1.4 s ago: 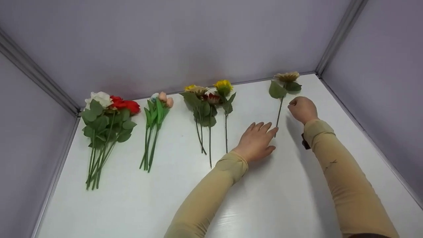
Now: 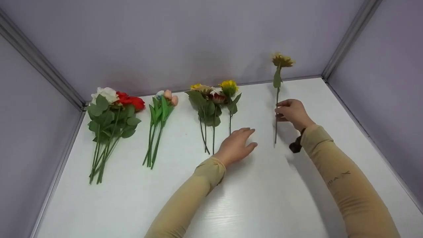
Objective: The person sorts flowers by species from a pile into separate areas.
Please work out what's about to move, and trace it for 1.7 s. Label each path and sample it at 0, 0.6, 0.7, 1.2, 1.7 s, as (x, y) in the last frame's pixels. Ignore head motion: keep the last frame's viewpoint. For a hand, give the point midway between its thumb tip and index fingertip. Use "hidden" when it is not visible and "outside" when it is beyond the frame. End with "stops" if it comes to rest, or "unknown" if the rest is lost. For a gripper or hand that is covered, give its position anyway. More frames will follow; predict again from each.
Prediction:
cream sunflower with green leaves: (278, 89) (228, 90) (223, 94) (223, 101) hidden
left hand: (255, 136) (228, 144) (225, 147) (215, 155) unknown
right hand: (275, 108) (227, 115) (223, 117) (223, 114) unknown

